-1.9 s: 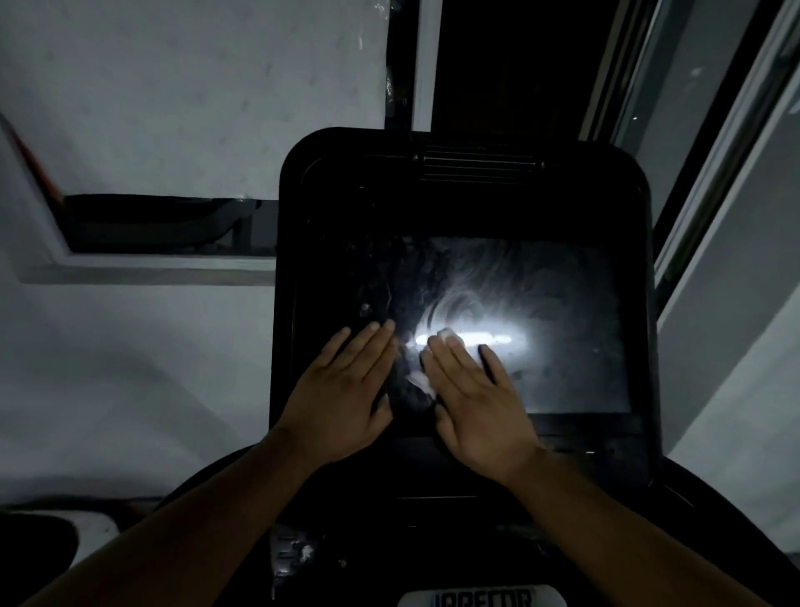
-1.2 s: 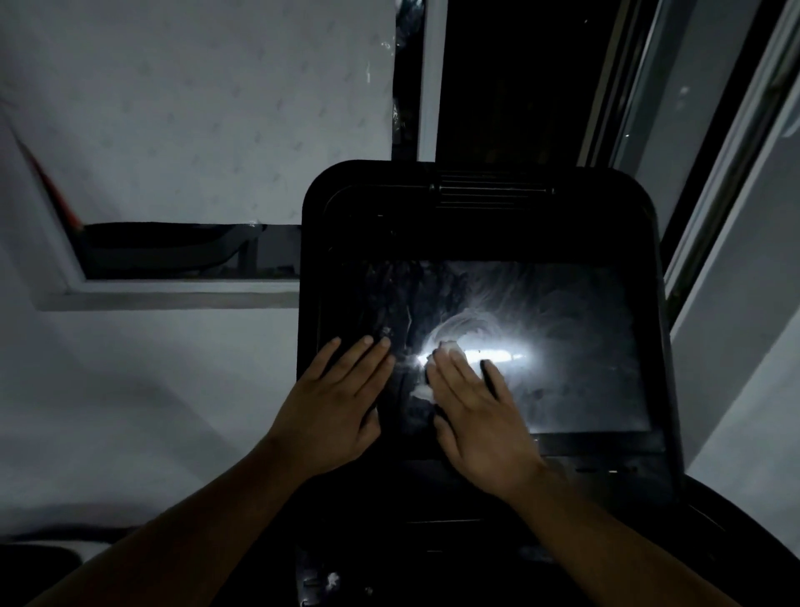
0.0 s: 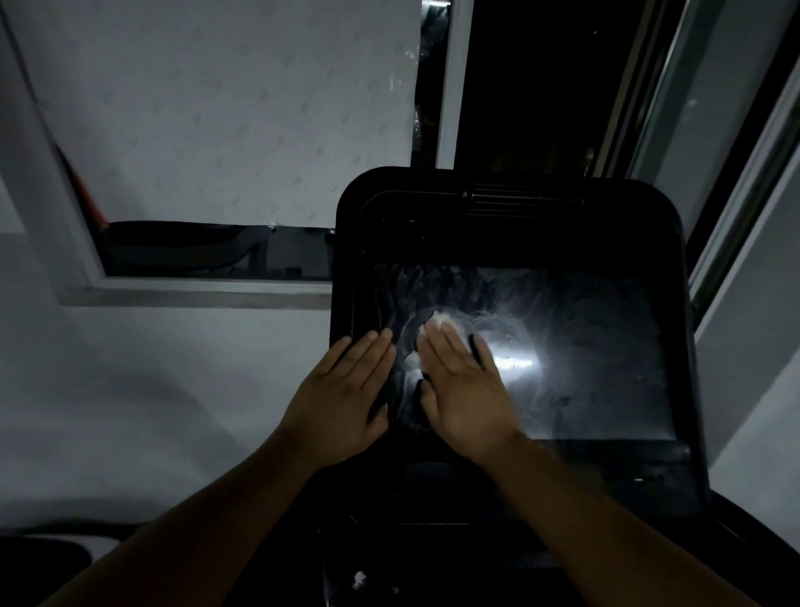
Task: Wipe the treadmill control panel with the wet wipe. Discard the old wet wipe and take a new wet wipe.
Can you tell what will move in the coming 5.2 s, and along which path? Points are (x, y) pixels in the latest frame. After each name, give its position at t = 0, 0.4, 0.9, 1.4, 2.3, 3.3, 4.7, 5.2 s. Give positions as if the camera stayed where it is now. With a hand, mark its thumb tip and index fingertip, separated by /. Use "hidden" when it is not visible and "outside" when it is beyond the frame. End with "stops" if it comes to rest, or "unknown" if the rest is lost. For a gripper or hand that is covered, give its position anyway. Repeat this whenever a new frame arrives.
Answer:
crumpled white wet wipe: (432, 338) (431, 339) (412, 314) (408, 361) hidden hidden hidden hidden
left hand: (380, 405)/(383, 347) (383, 412)/(387, 351) (378, 372)/(378, 322) (371, 394)/(369, 335) unknown
right hand: (427, 382)/(426, 336) (430, 372)/(426, 348) (407, 353)/(404, 317) (412, 377)/(408, 372) unknown

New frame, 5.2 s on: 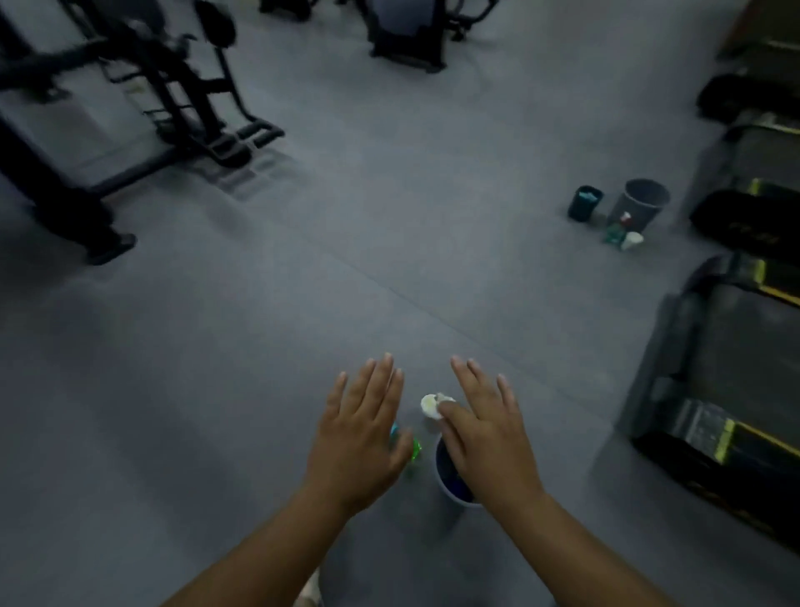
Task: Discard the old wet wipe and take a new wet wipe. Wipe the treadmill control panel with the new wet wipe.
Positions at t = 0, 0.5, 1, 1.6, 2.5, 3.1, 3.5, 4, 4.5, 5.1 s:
crumpled white wet wipe: (440, 400) (483, 427) hidden hidden hidden hidden hidden hidden hidden hidden
smooth white wet wipe: hidden hidden hidden (353, 441) (345, 427) (383, 350) outside hidden hidden hidden
left hand: (407, 434)/(394, 378) (448, 429)/(458, 394) (397, 423)/(400, 395) (342, 455)/(342, 435) (333, 444)/(335, 422) (369, 332)/(379, 288) (737, 596)/outside unknown
right hand: (442, 423)/(440, 415) (485, 441)/(486, 432) (427, 433)/(427, 421) (352, 461)/(352, 454) (352, 436)/(352, 434) (395, 364)/(397, 375) outside unknown

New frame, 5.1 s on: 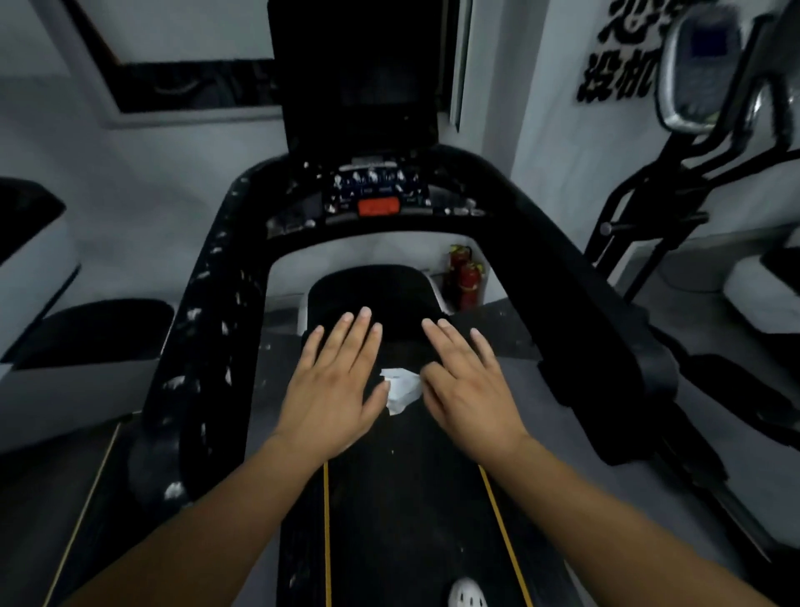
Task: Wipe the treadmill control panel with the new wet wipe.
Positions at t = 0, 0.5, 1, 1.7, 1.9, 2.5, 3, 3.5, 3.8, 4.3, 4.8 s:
smooth white wet wipe: (401, 389) (387, 222) (334, 150) (326, 106) (323, 105) (309, 97) (313, 87) (317, 83) (315, 76) (315, 70) (316, 60)
left hand: (384, 380)/(368, 326) (377, 215)/(363, 181) (326, 145)/(318, 119) (319, 110)/(316, 95) (311, 101)/(311, 98) (296, 79)/(298, 77) (301, 69)/(301, 71) (302, 82)/(298, 74) (301, 64)/(301, 66) (294, 72)/(299, 56) (300, 72)/(300, 62)
right hand: (424, 383)/(432, 390) (404, 215)/(411, 218) (346, 146)/(352, 149) (336, 97)/(340, 104) (333, 92)/(336, 100) (318, 96)/(323, 98) (319, 79)/(320, 82) (320, 70)/(325, 71) (315, 67)/(320, 72) (332, 60)/(329, 54) (316, 79)/(308, 68)

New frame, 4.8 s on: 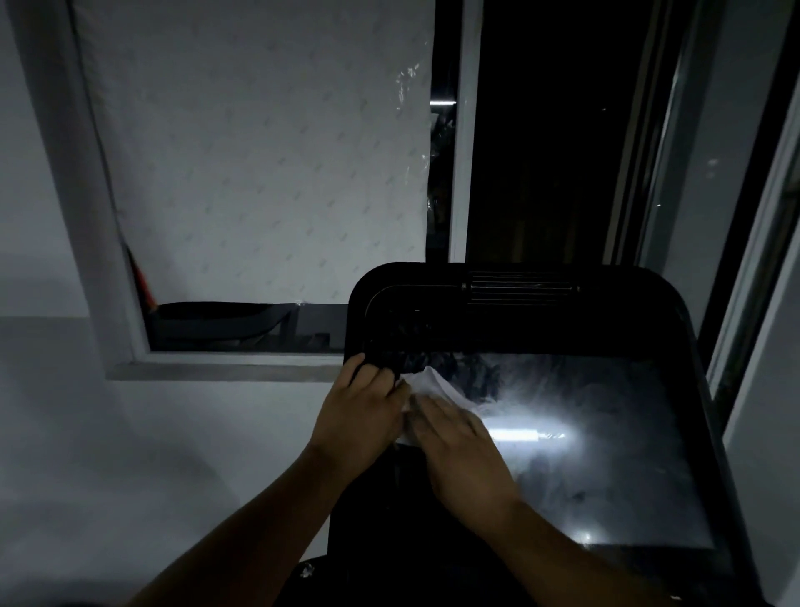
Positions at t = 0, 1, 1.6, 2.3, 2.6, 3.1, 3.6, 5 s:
smooth white wet wipe: (434, 403) (427, 358) (414, 420) (433, 484) (438, 502) (446, 476) (447, 572) (493, 438)
left hand: (393, 423)/(395, 402) (387, 433)/(361, 354) (387, 486)/(366, 382) (386, 539)/(372, 431) (397, 548)/(382, 439) (406, 555)/(385, 439) (393, 564)/(386, 457) (453, 484)/(429, 394)
right hand: (428, 455)/(412, 417) (413, 371)/(424, 337) (408, 440)/(412, 392) (426, 505)/(428, 449) (428, 530)/(427, 474) (418, 521)/(425, 460) outside/(426, 555) (483, 468)/(478, 418)

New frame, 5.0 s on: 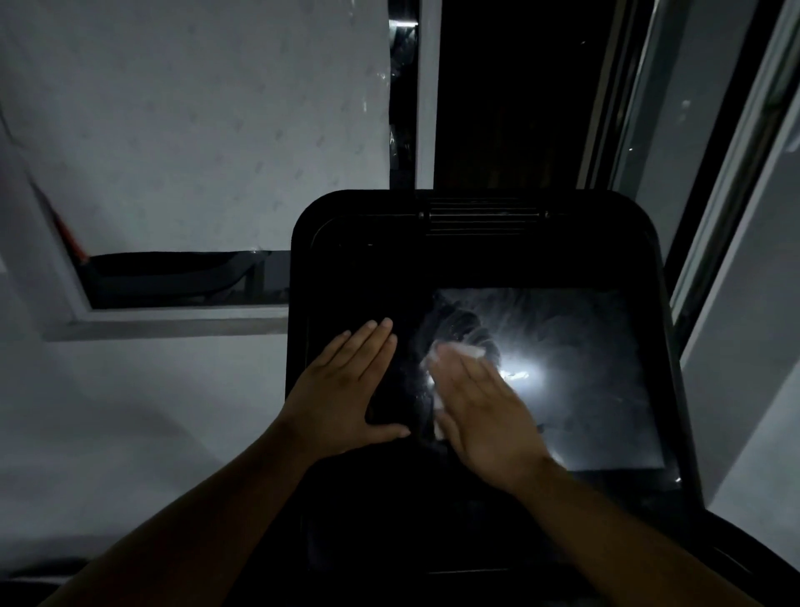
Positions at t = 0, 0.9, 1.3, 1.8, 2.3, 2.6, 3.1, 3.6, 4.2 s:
smooth white wet wipe: (452, 377) (463, 300) (473, 326) (507, 381) (503, 381) (518, 404) (505, 468) (558, 459) (554, 471)
left hand: (410, 424)/(385, 335) (439, 405)/(401, 314) (450, 418)/(415, 322) (457, 438)/(424, 341) (454, 454)/(421, 355) (455, 454)/(420, 360) (458, 452)/(422, 362) (466, 466)/(443, 397) (477, 460)/(467, 402)
right hand: (442, 407)/(437, 357) (443, 325)/(448, 279) (452, 353)/(457, 304) (490, 413)/(488, 359) (476, 409)/(485, 356) (495, 433)/(503, 378) (484, 509)/(474, 448) (531, 482)/(531, 424) (530, 505)/(525, 445)

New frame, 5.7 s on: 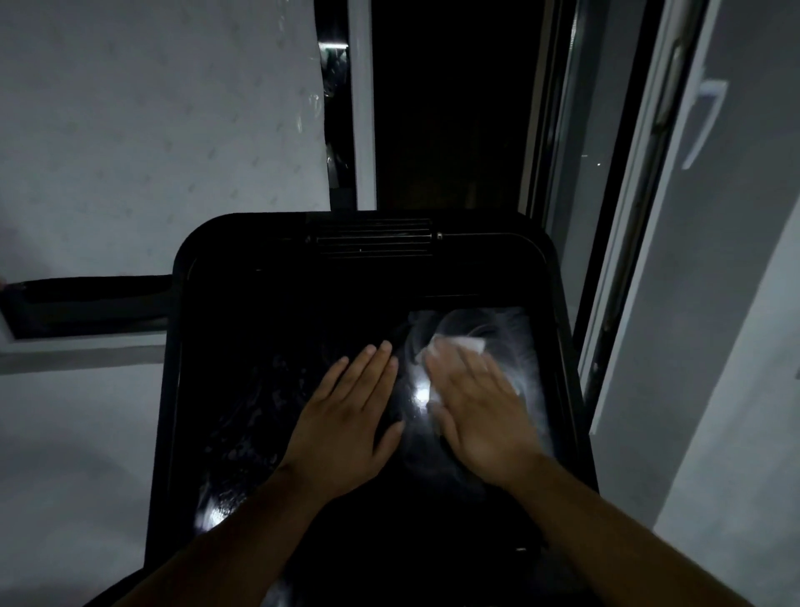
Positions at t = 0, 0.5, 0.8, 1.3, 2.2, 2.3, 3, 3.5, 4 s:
smooth white wet wipe: (456, 365) (462, 320) (480, 374) (479, 355) (519, 488) (535, 449) (519, 386) (502, 301) (469, 371)
left hand: (397, 417)/(383, 358) (398, 416)/(383, 354) (399, 418)/(384, 355) (398, 414)/(392, 360) (419, 431)/(410, 377) (420, 431)/(411, 376) (418, 399)/(405, 345) (418, 391)/(404, 340) (412, 419)/(399, 368)
right hand: (438, 402)/(433, 351) (434, 346)/(442, 301) (456, 409)/(454, 358) (443, 383)/(457, 333) (487, 526)/(486, 462) (501, 475)/(512, 420) (484, 415)/(492, 365) (470, 320)/(482, 278) (446, 404)/(441, 357)

